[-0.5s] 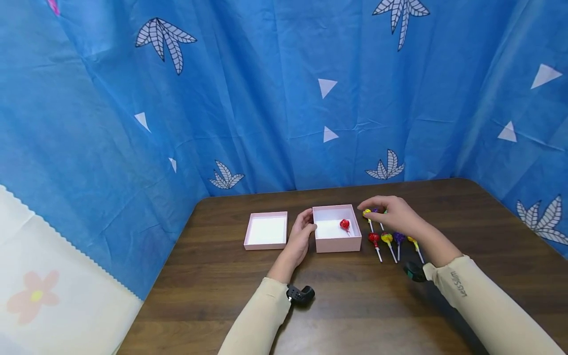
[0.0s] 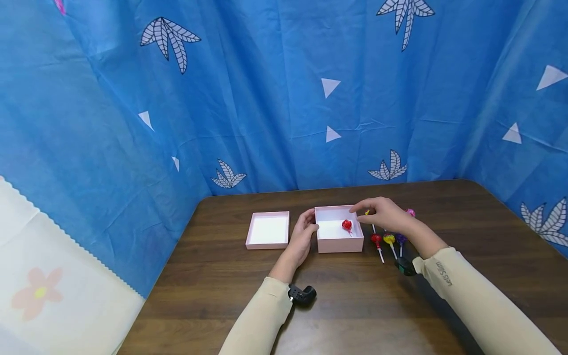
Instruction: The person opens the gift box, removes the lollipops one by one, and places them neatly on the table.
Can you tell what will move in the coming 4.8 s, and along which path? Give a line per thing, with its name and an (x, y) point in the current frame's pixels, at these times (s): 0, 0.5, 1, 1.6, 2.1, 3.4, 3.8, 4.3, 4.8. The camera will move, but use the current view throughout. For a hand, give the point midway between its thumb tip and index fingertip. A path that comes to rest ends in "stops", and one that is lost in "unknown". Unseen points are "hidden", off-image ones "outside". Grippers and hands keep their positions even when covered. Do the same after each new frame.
red lollipop: (347, 227) (347, 227) (346, 226) (345, 228) (345, 226) (380, 214) (400, 221) (423, 231) (429, 236)
right hand: (355, 218) (345, 221) (343, 228) (342, 231) (341, 226) (380, 209) (400, 218) (423, 225) (428, 230)

